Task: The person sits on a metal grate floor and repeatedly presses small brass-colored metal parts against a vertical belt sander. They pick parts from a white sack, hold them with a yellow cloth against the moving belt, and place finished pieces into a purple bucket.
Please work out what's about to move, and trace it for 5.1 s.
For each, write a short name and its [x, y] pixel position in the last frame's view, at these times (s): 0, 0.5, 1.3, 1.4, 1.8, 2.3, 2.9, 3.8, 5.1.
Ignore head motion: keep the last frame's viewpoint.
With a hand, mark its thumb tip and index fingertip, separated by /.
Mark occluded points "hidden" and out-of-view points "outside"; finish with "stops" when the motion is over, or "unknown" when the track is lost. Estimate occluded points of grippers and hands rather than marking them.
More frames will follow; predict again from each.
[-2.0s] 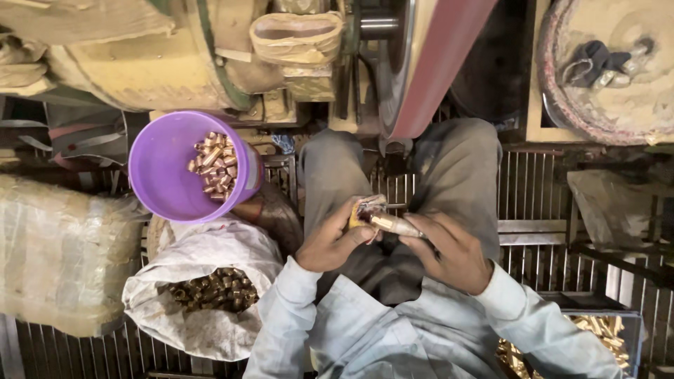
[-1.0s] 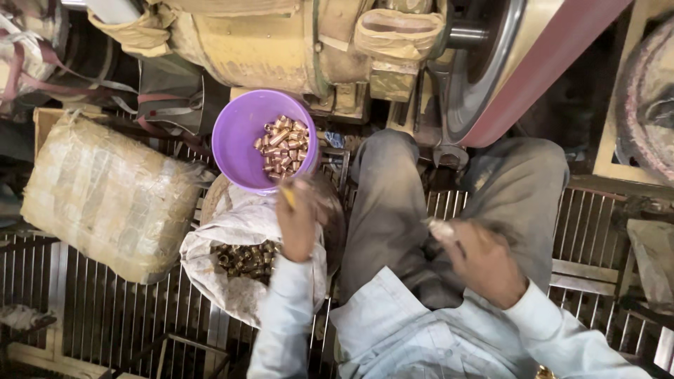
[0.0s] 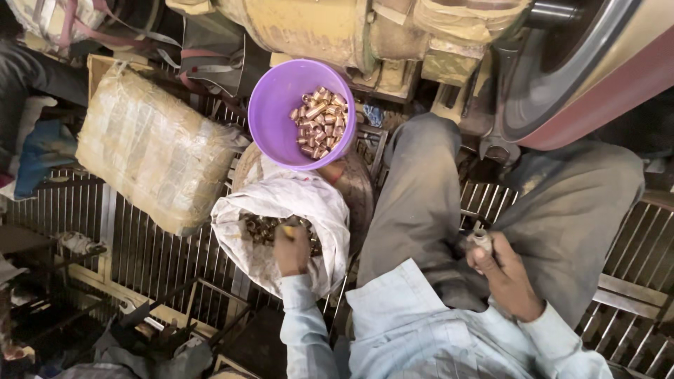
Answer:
cylindrical metal holder tool: [480, 242] [433, 234] [478, 229] [483, 231] [485, 235] [528, 237] [595, 215] [507, 289] hidden
yellow cloth pad: [290, 228] [319, 226] [381, 220] [390, 219] [451, 233] [446, 218] hidden hidden hidden
left hand: [294, 224]/[290, 222] [335, 205]/[327, 191] [410, 216]/[409, 200] [428, 222]/[427, 205] [471, 239]/[470, 222] [460, 227]/[464, 212] [447, 225]/[443, 223] [453, 252]/[445, 249] [471, 218]/[462, 209]
right hand: [479, 250]/[472, 245] [432, 245]/[431, 230] [471, 238]/[470, 223] [472, 238]/[467, 228] [474, 242]/[469, 232] [520, 236]/[512, 231] [580, 209]/[580, 205] [522, 246]/[516, 251] unknown

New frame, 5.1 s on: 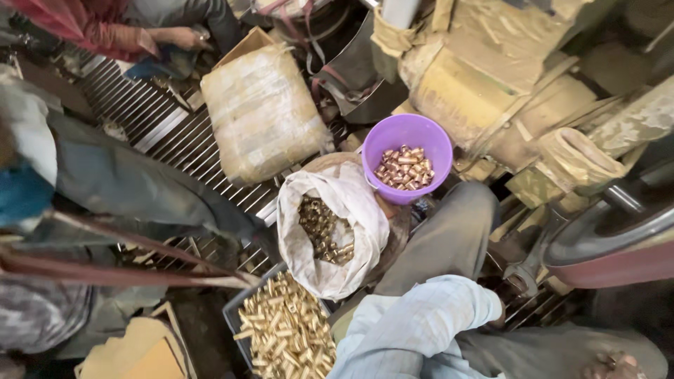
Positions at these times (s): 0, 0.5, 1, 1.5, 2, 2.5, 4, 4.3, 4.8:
yellow cloth pad: hidden hidden hidden hidden hidden hidden [499, 371] [509, 359] [497, 345]
left hand: [500, 333]/[492, 322] [499, 328]/[493, 320] [492, 329]/[487, 323] [486, 331]/[481, 327] [478, 349]/[471, 346] [472, 346]/[466, 342] [520, 363]/[524, 372] [525, 372]/[528, 372] [516, 362]/[522, 361]

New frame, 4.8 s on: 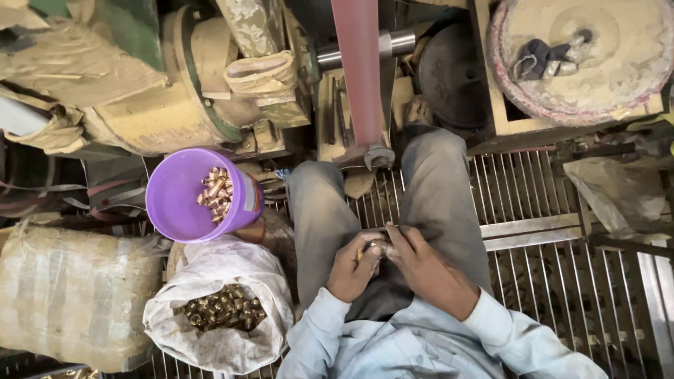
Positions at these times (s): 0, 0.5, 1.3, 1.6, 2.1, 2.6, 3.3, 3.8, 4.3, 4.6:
cylindrical metal holder tool: [392, 252] [385, 229] [389, 209] [390, 214] [401, 234] [406, 235] [399, 205] [390, 154] [388, 144] [387, 142]
yellow cloth pad: [362, 253] [363, 230] [370, 211] [365, 217] [312, 229] [320, 238] [366, 214] [365, 165] [365, 158] [365, 157]
small brass part: [378, 247] [372, 226] [377, 207] [375, 212] [380, 233] [384, 235] [380, 207] [375, 155] [375, 147] [374, 146]
left hand: [379, 248]/[385, 239] [371, 226]/[379, 223] [374, 203]/[377, 203] [370, 211]/[375, 205] [323, 234]/[307, 212] [333, 242]/[328, 230] [382, 217]/[384, 203] [381, 163]/[387, 160] [381, 152]/[387, 151] [381, 152]/[387, 151]
right hand: [393, 260]/[390, 231] [384, 241]/[391, 223] [388, 193]/[388, 214] [386, 222]/[388, 211] [399, 246]/[402, 222] [402, 247]/[403, 225] [400, 212]/[397, 197] [394, 157]/[390, 149] [391, 145]/[390, 142] [391, 144]/[391, 143]

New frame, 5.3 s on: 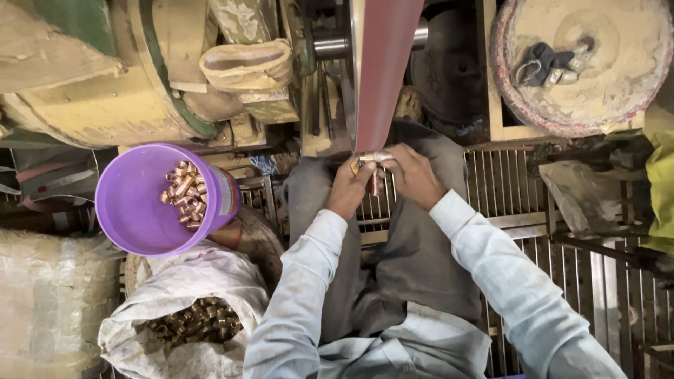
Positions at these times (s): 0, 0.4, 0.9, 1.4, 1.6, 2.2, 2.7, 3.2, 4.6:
cylindrical metal holder tool: [383, 157] [384, 159] [387, 167] [384, 155] [382, 154] [379, 155] [383, 152] [387, 181] [378, 155]
yellow cloth pad: [356, 166] [357, 169] [354, 176] [354, 164] [353, 164] [352, 165] [353, 164] [352, 192] [352, 162]
small brass part: [366, 158] [369, 160] [368, 168] [366, 155] [365, 154] [364, 155] [366, 154] [369, 183] [361, 155]
left hand: [373, 164]/[380, 159] [375, 168]/[380, 161] [376, 176]/[378, 168] [371, 160]/[378, 158] [371, 159]/[378, 157] [371, 158]/[377, 159] [371, 159]/[378, 157] [374, 193]/[373, 177] [368, 161]/[377, 157]
right hand: [388, 160]/[385, 154] [388, 156]/[387, 169] [387, 171]/[385, 160] [383, 154]/[383, 152] [381, 153]/[383, 155] [381, 151]/[378, 159] [384, 154]/[382, 155] [391, 187]/[387, 172] [387, 159]/[380, 150]

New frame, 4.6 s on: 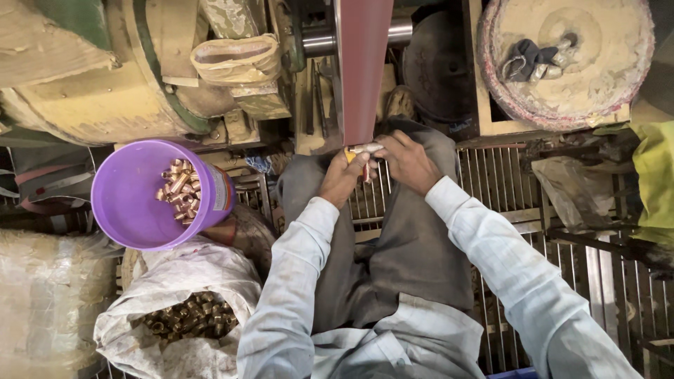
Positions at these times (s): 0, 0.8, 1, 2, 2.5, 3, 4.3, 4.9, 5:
cylindrical metal holder tool: [374, 147] [372, 148] [372, 147] [373, 150] [374, 145] [373, 145] [378, 173] [378, 145] [378, 144]
yellow cloth pad: [350, 156] [352, 155] [352, 154] [350, 156] [352, 153] [353, 154] [351, 179] [352, 154] [353, 152]
small brass part: [358, 148] [360, 149] [359, 148] [357, 148] [359, 146] [360, 145] [360, 174] [360, 147] [360, 144]
left hand: [365, 154]/[374, 150] [368, 152]/[373, 150] [368, 152]/[373, 150] [367, 157]/[373, 151] [369, 152]/[376, 146] [369, 151]/[374, 147] [369, 182]/[368, 162] [368, 153]/[375, 149] [369, 151]/[376, 148]
right hand: [383, 151]/[376, 142] [378, 141]/[383, 152] [378, 140]/[383, 158] [380, 156]/[376, 142] [382, 148]/[379, 140] [380, 140]/[384, 143] [389, 171]/[388, 169] [386, 148]/[381, 136] [384, 146]/[380, 136]

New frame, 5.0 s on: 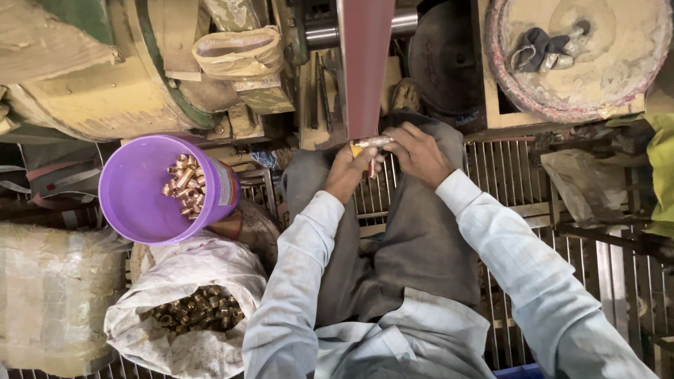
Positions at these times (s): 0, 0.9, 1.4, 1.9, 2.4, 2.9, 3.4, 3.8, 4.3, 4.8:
cylindrical metal holder tool: [381, 141] [382, 162] [342, 263] [291, 291] [323, 285] [330, 265] [332, 262] [334, 245] [357, 227] [347, 275]
yellow cloth pad: [356, 149] [355, 167] [321, 254] [233, 282] [206, 298] [186, 309] [189, 309] [192, 309] [298, 287] [315, 283]
small brass part: [363, 142] [363, 161] [327, 260] hidden hidden hidden hidden hidden hidden hidden
small brass part: hidden hidden hidden hidden hidden hidden hidden hidden [317, 281] [331, 279]
left hand: [372, 149]/[379, 146] [372, 168]/[374, 157] [325, 262]/[329, 241] [227, 279]/[238, 273] [81, 235]/[91, 230] [188, 298]/[184, 299] [208, 282]/[196, 279] [205, 296]/[203, 289] [321, 297]/[315, 282] [333, 295]/[327, 276]
right hand: [388, 143]/[384, 133] [390, 152]/[399, 177] [350, 270]/[355, 270] [293, 305]/[309, 294] [323, 294]/[329, 278] [330, 275]/[327, 268] [332, 270]/[331, 259] [335, 255]/[332, 241] [342, 234]/[334, 218] [343, 271]/[330, 250]

